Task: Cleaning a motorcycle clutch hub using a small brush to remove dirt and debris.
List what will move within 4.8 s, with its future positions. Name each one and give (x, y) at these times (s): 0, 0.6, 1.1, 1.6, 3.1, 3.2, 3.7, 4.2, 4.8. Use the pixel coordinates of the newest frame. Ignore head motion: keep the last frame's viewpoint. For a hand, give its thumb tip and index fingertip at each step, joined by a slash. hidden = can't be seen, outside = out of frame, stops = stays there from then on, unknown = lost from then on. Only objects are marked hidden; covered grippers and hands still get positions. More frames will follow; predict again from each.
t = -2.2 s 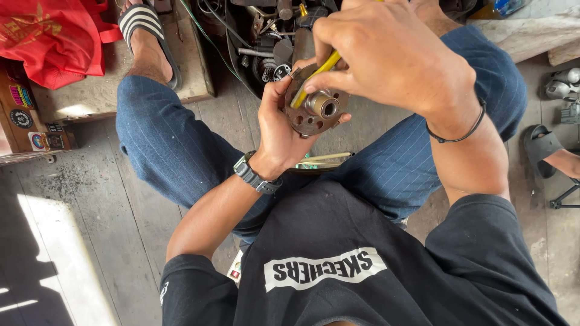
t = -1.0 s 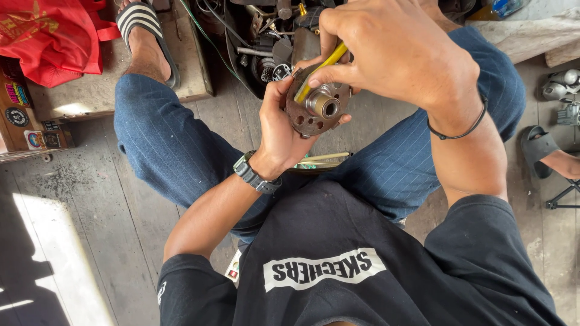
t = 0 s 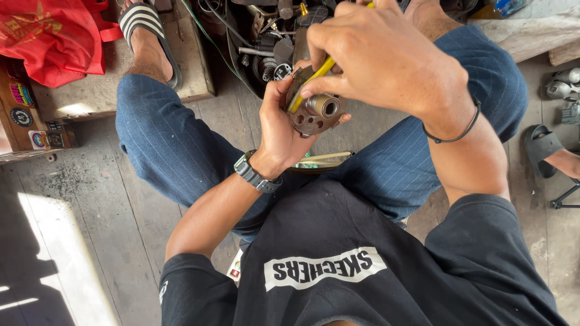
left hand: (290, 76)/(312, 67) (288, 76)/(317, 62) (286, 73)/(317, 65) (279, 67)/(317, 67) (271, 65)/(317, 67) stops
right hand: (304, 91)/(328, 65) (307, 81)/(329, 56) (305, 82)/(329, 58) (303, 83)/(325, 62) (293, 91)/(311, 68) (296, 88)/(316, 65) (292, 92)/(310, 68) (293, 92)/(310, 69) (296, 89)/(316, 67)

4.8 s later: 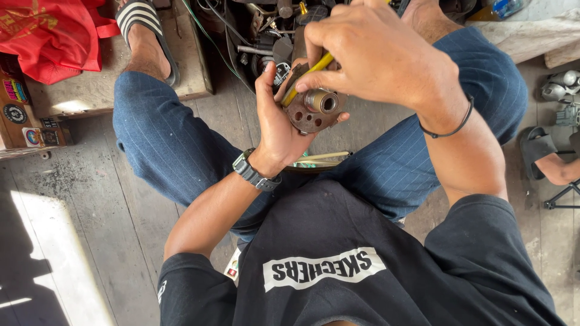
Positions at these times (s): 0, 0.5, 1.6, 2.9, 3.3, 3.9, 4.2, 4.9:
small yellow brush: (327, 60) (329, 60) (334, 65) (339, 53) (327, 63) stops
right hand: (297, 88)/(318, 66) (300, 86)/(324, 64) (307, 88)/(327, 69) (309, 78)/(333, 59) (299, 88)/(316, 67) (299, 82)/(324, 65) (295, 88)/(313, 70) (296, 86)/(318, 69)

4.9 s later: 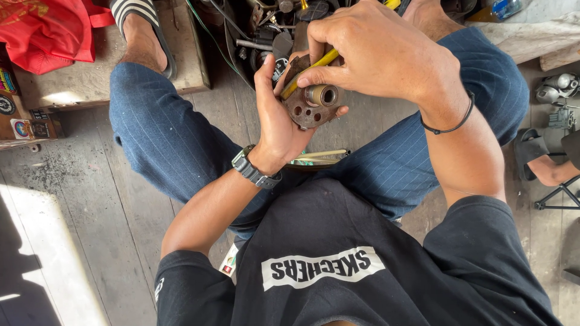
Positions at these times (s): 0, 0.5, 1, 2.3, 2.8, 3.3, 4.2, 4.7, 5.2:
small yellow brush: (331, 56) (329, 57) (328, 59) (340, 50) (336, 46) (346, 38) (339, 41) (340, 41) (335, 49)
left hand: (271, 56)/(320, 63) (271, 53)/(318, 62) (270, 52)/(319, 57) (280, 50)/(330, 52) (274, 48)/(325, 52) (274, 47)/(324, 48) (271, 46)/(323, 47) (271, 45)/(323, 46) (274, 47)/(324, 55)
right hand: (300, 82)/(323, 65) (298, 81)/(319, 65) (299, 81)/(321, 66) (308, 73)/(334, 60) (303, 73)/(329, 54) (313, 63)/(336, 52) (307, 66)/(329, 54) (308, 65)/(330, 53) (304, 72)/(326, 57)

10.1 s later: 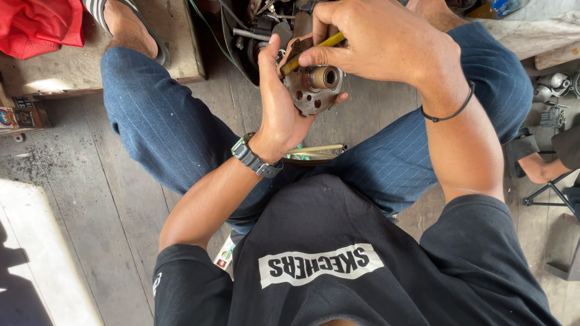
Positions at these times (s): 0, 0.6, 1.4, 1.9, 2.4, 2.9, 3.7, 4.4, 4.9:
round metal clutch hub with holes: (313, 78) (312, 78) (312, 78) (314, 77) (319, 75) (319, 71) (327, 72) (333, 70) (336, 68)
small yellow brush: (336, 39) (334, 39) (335, 38) (340, 26) (335, 36) (345, 24) (349, 30) (357, 26) (380, 11)
left hand: (277, 37)/(323, 47) (275, 38)/(320, 49) (275, 36)/(320, 48) (281, 37)/(324, 38) (277, 36)/(330, 38) (276, 32)/(332, 30) (285, 27)/(339, 30) (291, 26)/(344, 29) (307, 21)/(360, 17)
right hand: (304, 61)/(320, 49) (303, 60)/(319, 47) (303, 60)/(320, 45) (306, 55)/(328, 35) (304, 63)/(332, 41) (313, 54)/(340, 36) (317, 57)/(343, 37) (327, 53)/(346, 32) (342, 44)/(367, 11)

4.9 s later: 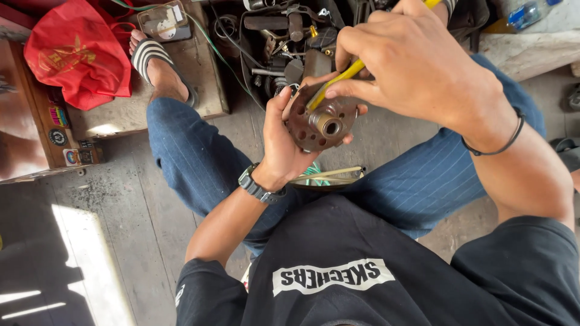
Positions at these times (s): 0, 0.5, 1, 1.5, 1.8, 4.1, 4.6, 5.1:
round metal clutch hub with holes: (322, 118) (330, 81) (326, 66) (318, 77) (318, 77) (299, 54) stops
small yellow brush: (357, 67) (366, 41) (370, 20) (365, 26) (365, 26) hidden hidden outside
left hand: (292, 84)/(339, 75) (305, 39)/(347, 40) (305, 32)/(349, 26) (293, 46)/(332, 38) (295, 46)/(334, 37) (272, 34)/(314, 23) (270, 31)/(311, 19) (265, 30)/(305, 12)
right hand: (327, 95)/(347, 68) (324, 61)/(361, 34) (333, 36)/(369, 22) (324, 51)/(355, 31) (325, 51)/(356, 36) unknown

